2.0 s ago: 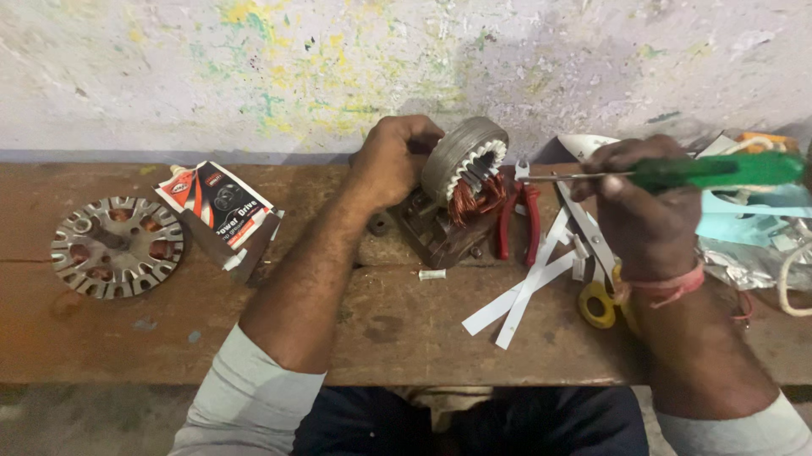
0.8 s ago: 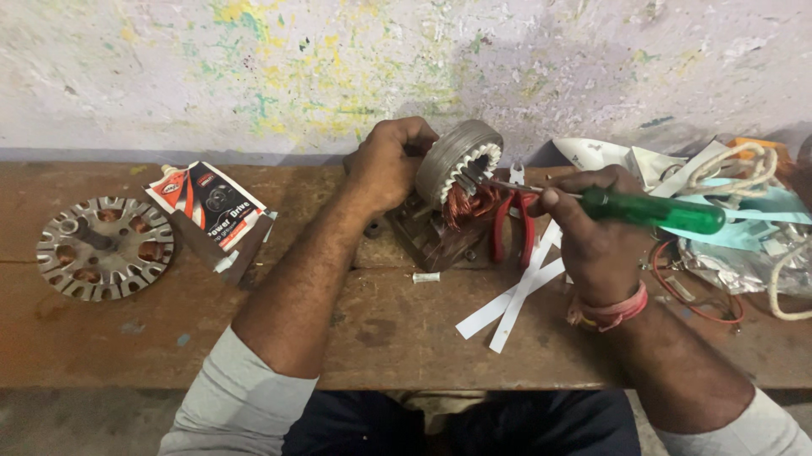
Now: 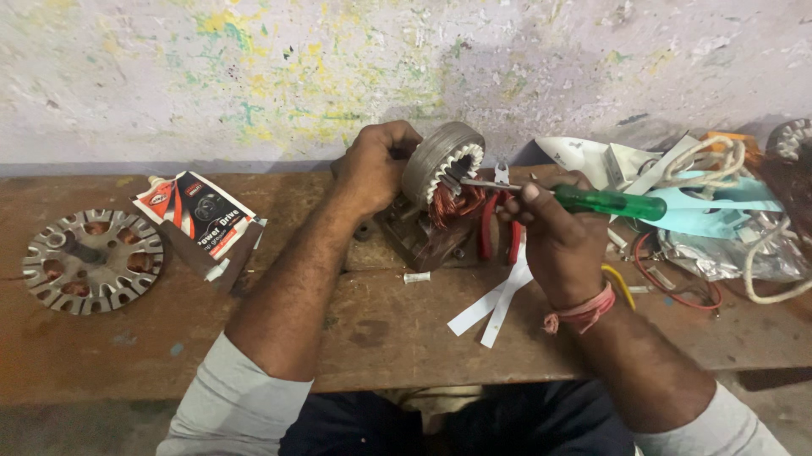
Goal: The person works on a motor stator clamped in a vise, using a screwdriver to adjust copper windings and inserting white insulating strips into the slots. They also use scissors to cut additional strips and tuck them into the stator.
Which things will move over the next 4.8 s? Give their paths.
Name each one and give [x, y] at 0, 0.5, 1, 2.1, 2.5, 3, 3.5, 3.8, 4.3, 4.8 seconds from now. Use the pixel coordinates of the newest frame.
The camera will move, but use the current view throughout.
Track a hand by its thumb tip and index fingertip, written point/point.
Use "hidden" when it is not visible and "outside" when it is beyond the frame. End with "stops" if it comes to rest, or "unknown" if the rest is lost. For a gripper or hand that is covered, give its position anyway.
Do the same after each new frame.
green-handled screwdriver: [571, 198] [564, 205] [590, 211] [578, 199] [575, 199] [567, 207] [578, 228] [583, 222] [562, 269] [523, 286]
right hand: [534, 190]/[547, 187] [518, 197]/[527, 191] [540, 197]/[552, 191] [539, 192]/[545, 188] [538, 192]/[545, 189] [520, 197]/[531, 190] [529, 205]/[543, 202] [533, 204]/[547, 200] [509, 228]/[524, 226] [483, 242]/[487, 233]

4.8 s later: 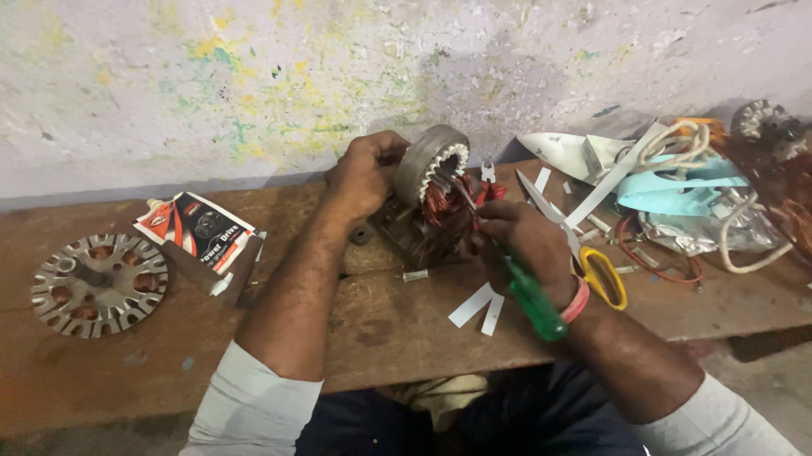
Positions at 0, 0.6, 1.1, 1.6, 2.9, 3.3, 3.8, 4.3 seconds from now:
green-handled screwdriver: [515, 272] [523, 245] [558, 208] [495, 289] [550, 231] [536, 230] [518, 208] [581, 207]
left hand: [412, 170]/[418, 156] [415, 171]/[418, 157] [415, 169]/[418, 161] [417, 170]/[417, 160] [406, 174]/[406, 155] [391, 187]/[418, 160] [410, 178]/[415, 160] [407, 176]/[409, 164]
right hand: [476, 234]/[478, 225] [486, 220]/[494, 214] [512, 200]/[520, 193] [476, 254]/[472, 240] [505, 209]/[506, 197] [491, 207]/[497, 196] [474, 194]/[479, 184] [533, 195]/[536, 193]

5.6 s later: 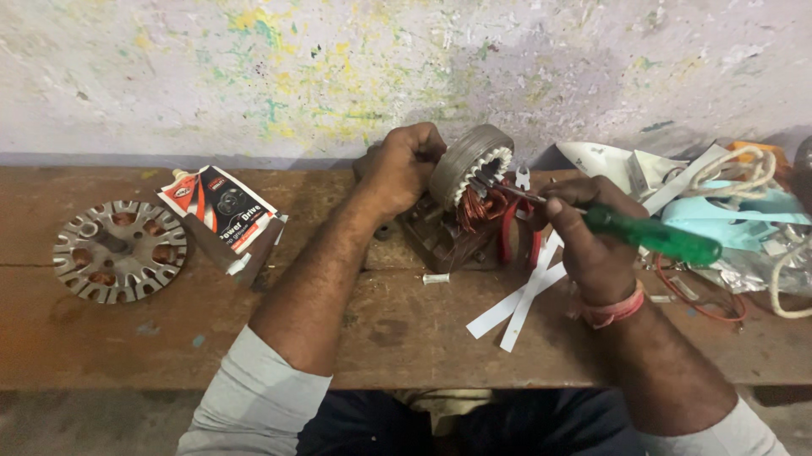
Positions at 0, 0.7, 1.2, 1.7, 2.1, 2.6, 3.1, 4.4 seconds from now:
green-handled screwdriver: [605, 220] [540, 296] [562, 271] [575, 263] [579, 258] [582, 251] [662, 176] [549, 210]
left hand: [448, 172]/[447, 162] [453, 173]/[446, 164] [450, 169]/[447, 159] [446, 170]/[448, 159] [447, 168]/[454, 146] [442, 178]/[457, 147] [417, 100]/[425, 106] [464, 134]/[469, 126]
right hand: [554, 203]/[555, 200] [507, 239]/[511, 233] [520, 225]/[531, 220] [528, 222]/[538, 216] [528, 221]/[538, 213] [532, 218]/[539, 211] [614, 174]/[592, 184] [534, 220]/[557, 215]

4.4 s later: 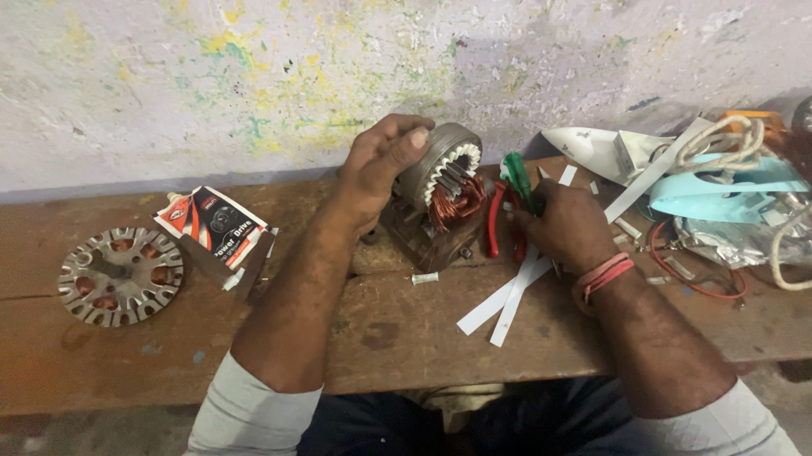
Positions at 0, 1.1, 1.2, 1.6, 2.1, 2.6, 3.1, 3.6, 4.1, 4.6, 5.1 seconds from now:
left hand: [421, 138]/[433, 128] [420, 138]/[432, 137] [422, 138]/[435, 139] [421, 135]/[436, 146] [419, 134]/[430, 148] [417, 141]/[433, 147] [420, 141]/[434, 144] [415, 143]/[428, 156] [396, 131]/[425, 143] [398, 182]/[430, 139] [432, 139]/[455, 138]
right hand: [514, 214]/[538, 207] [516, 217]/[537, 212] [513, 211]/[537, 193] [503, 348]/[504, 318] [489, 340]/[496, 310] [497, 284]/[498, 256] [495, 188]/[505, 185] [467, 252]/[474, 184] [475, 238]/[486, 195] [455, 253]/[457, 207] [441, 259]/[459, 206]

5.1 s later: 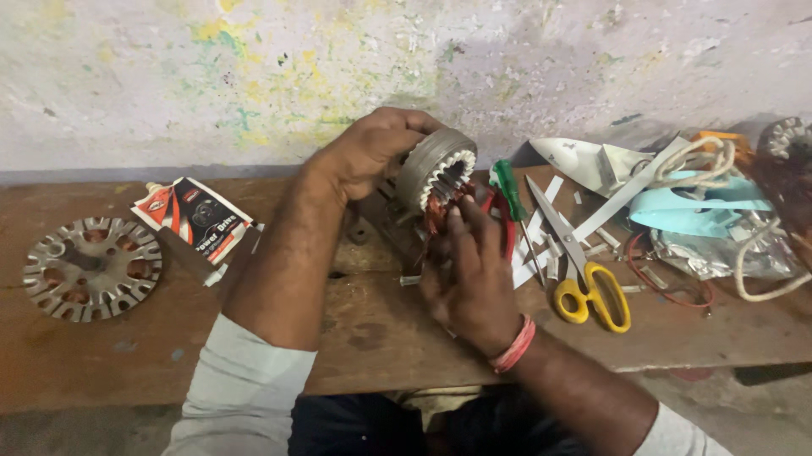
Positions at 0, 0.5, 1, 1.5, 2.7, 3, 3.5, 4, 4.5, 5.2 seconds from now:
left hand: [427, 141]/[449, 141] [452, 157]/[474, 156] [431, 173]/[448, 162] [422, 177]/[444, 158] [422, 169]/[440, 149] [436, 181]/[452, 158] [427, 178]/[439, 154] [418, 174]/[434, 162] [404, 157]/[431, 155] [407, 159]/[409, 148]
right hand: [433, 257]/[454, 206] [428, 278]/[457, 208] [497, 204]/[508, 168] [454, 196]/[462, 160] [468, 192]/[473, 179] [464, 190]/[471, 177] [495, 231]/[490, 213] [476, 237]/[456, 211] [470, 234]/[453, 205] [461, 231]/[448, 200]

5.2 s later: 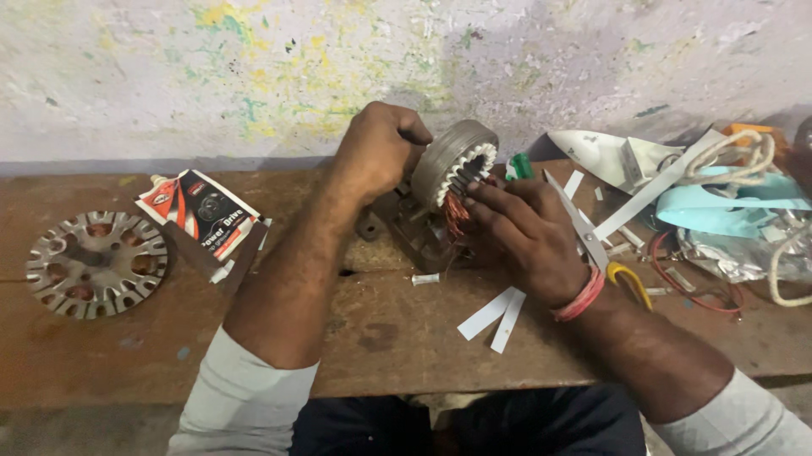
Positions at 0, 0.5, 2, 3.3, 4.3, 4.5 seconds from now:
green-handled screwdriver: [524, 172] [524, 172] [536, 201] [584, 281] [564, 263] [570, 252]
left hand: [424, 152]/[426, 140] [419, 154]/[425, 150] [453, 165]/[475, 150] stops
right hand: [481, 231]/[469, 198] [487, 229]/[470, 203] [522, 214]/[552, 201] [538, 222]/[544, 219] [515, 225]/[527, 224] [517, 214]/[529, 216]

